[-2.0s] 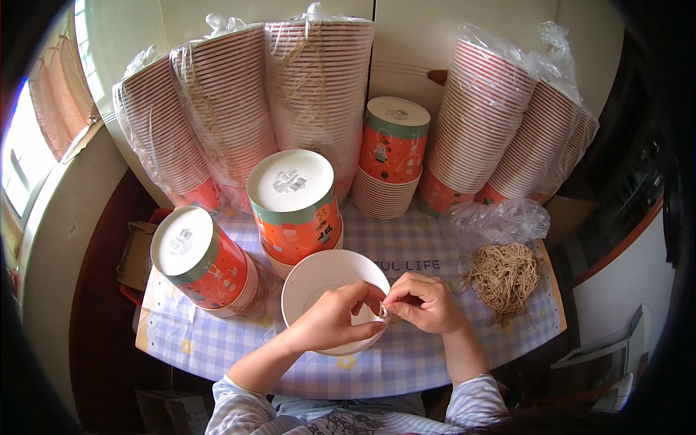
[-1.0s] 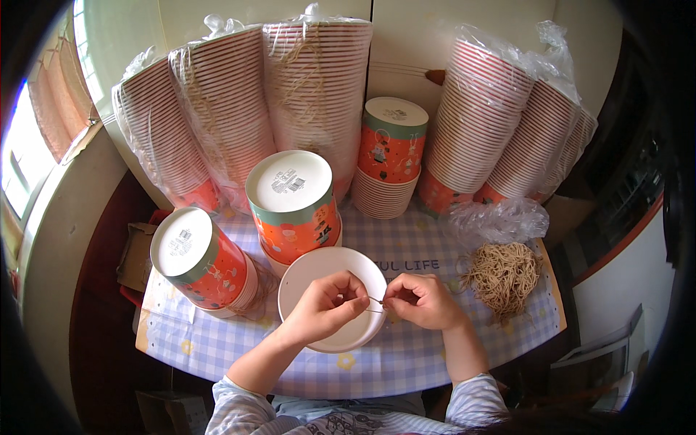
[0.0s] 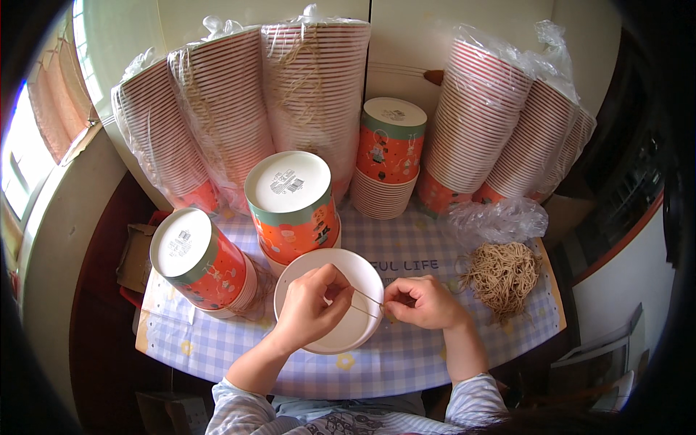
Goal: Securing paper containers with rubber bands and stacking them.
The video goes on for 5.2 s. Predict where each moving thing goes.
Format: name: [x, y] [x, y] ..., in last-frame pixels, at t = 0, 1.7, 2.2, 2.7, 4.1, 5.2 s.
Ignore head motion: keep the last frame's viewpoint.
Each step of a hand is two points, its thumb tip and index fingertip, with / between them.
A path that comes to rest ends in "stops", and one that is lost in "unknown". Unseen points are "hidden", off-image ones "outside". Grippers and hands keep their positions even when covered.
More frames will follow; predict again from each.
orange paper bucket with white interior: [328, 300] [334, 305] [334, 305] [334, 305] [336, 306] [395, 243]
piece of tan twine: [369, 301] [399, 314] [397, 315] [390, 330] [418, 378] [383, 315]
left hand: [350, 293]/[342, 290] outside/[358, 422] outside/[377, 420] [384, 338]/[383, 326] [381, 356]/[384, 350] [386, 291]/[394, 289]
right hand: [388, 307]/[384, 301] [419, 304]/[419, 302] [415, 306]/[415, 303] [394, 333]/[395, 326] [460, 406]/[451, 409] [365, 351]/[361, 348]

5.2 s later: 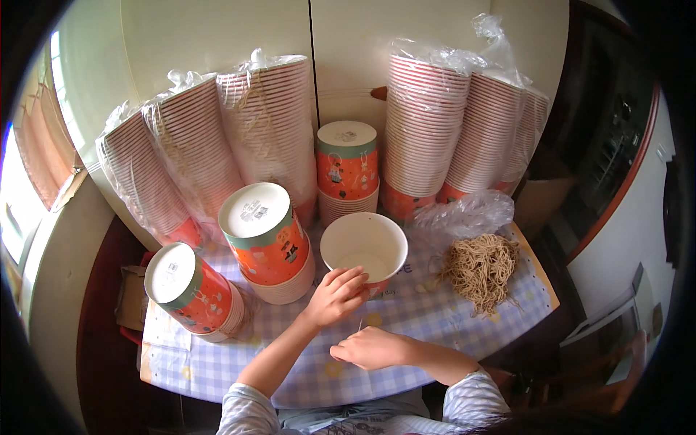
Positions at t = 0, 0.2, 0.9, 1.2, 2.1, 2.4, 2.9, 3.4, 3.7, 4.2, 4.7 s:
piece of tan twine: [361, 321] [357, 295] [353, 293] [361, 296] [359, 298] [360, 296] [361, 296] [363, 294] [370, 304] [376, 308] [377, 307]
left hand: [361, 298]/[368, 295] [350, 299]/[350, 294] [351, 304]/[357, 306] [363, 316]/[362, 318] [357, 312]/[361, 308] [358, 310]/[357, 309] [361, 312]/[359, 312] [369, 317]/[364, 320] [378, 327]/[371, 328] [382, 337]/[377, 337] [383, 333]/[379, 332]
right hand: [350, 356]/[346, 354] [344, 358]/[341, 355] [353, 324]/[354, 323] [360, 306]/[362, 300] [358, 317]/[350, 319] [363, 308]/[360, 309] [358, 306]/[360, 305] [363, 303]/[363, 303] [367, 297]/[366, 296] [371, 292]/[372, 297] [366, 299]/[363, 302]

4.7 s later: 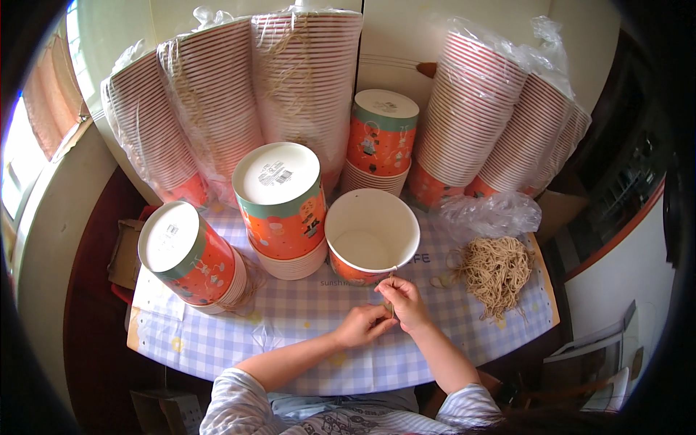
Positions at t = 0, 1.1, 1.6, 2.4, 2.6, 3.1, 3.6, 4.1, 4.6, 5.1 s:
orange paper bucket with white interior: [372, 236] [370, 239] [369, 239] [367, 239] [366, 240] [364, 239] [370, 239] [410, 243] [430, 251] [431, 249]
piece of tan twine: [390, 296] [393, 299] [393, 295] [389, 293] [387, 294] [386, 292] [390, 306] [373, 288] [350, 263] [381, 252]
left hand: [392, 323]/[387, 322] [391, 325]/[388, 322] [391, 325]/[388, 322] [388, 320]/[389, 317] [387, 322]/[387, 318] [385, 319]/[384, 317] [389, 319]/[389, 315] [339, 301]/[340, 295] [337, 284]/[346, 273] [371, 259]/[373, 256]
right hand: [382, 286]/[377, 289] [396, 274]/[399, 273] [400, 277]/[416, 260] [390, 278]/[415, 260] [390, 279]/[413, 257] [393, 278]/[414, 254] [376, 280]/[383, 258] [452, 257]/[444, 258] [470, 248]/[463, 252] [397, 274]/[403, 257]

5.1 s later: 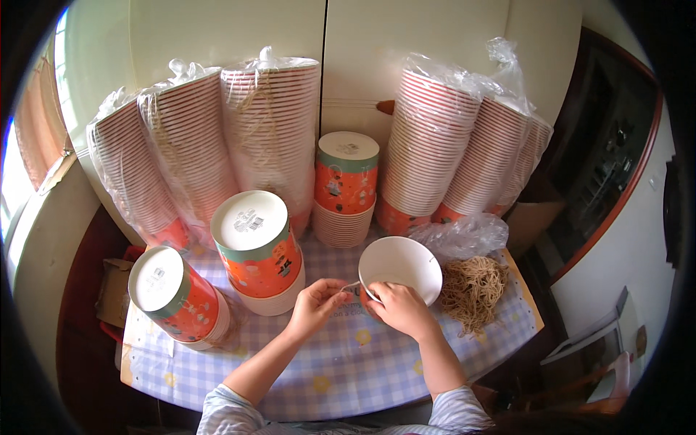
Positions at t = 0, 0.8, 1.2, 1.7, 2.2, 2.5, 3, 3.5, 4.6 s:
orange paper bucket with white interior: [399, 277] [389, 277] [389, 277] [383, 282] [385, 282] [385, 281] [382, 284] [380, 289] [377, 294]
piece of tan twine: [351, 285] [355, 302] [354, 302] [354, 310] [358, 313] [361, 302] [364, 313] [362, 308] [364, 308]
left hand: [343, 292]/[345, 288] [350, 306]/[347, 309] [351, 306]/[348, 309] [353, 309]/[351, 310] [355, 313]/[353, 312] [359, 314]/[359, 320] [361, 343]/[382, 325] [347, 316]/[357, 302] [355, 322]/[354, 315]
right hand: [369, 303]/[373, 288] [370, 309]/[376, 298] [369, 311]/[375, 299] [368, 308]/[364, 293] [367, 308]/[365, 303] [372, 296]/[373, 293] [371, 298]/[373, 296] [367, 310]/[366, 308] [387, 302]/[379, 304]

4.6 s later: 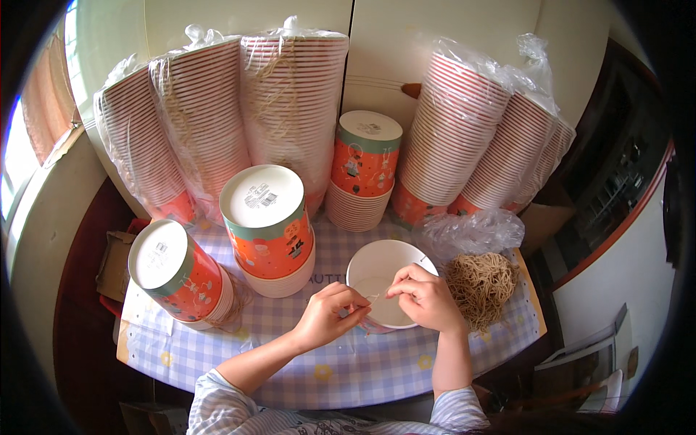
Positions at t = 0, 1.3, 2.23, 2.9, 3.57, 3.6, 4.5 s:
right hand: [401, 293]/[393, 294] [372, 303]/[374, 297] [378, 298]/[379, 293] [372, 293]/[373, 287] [382, 302]/[375, 293] [381, 300]/[375, 291] [370, 306]/[375, 301]

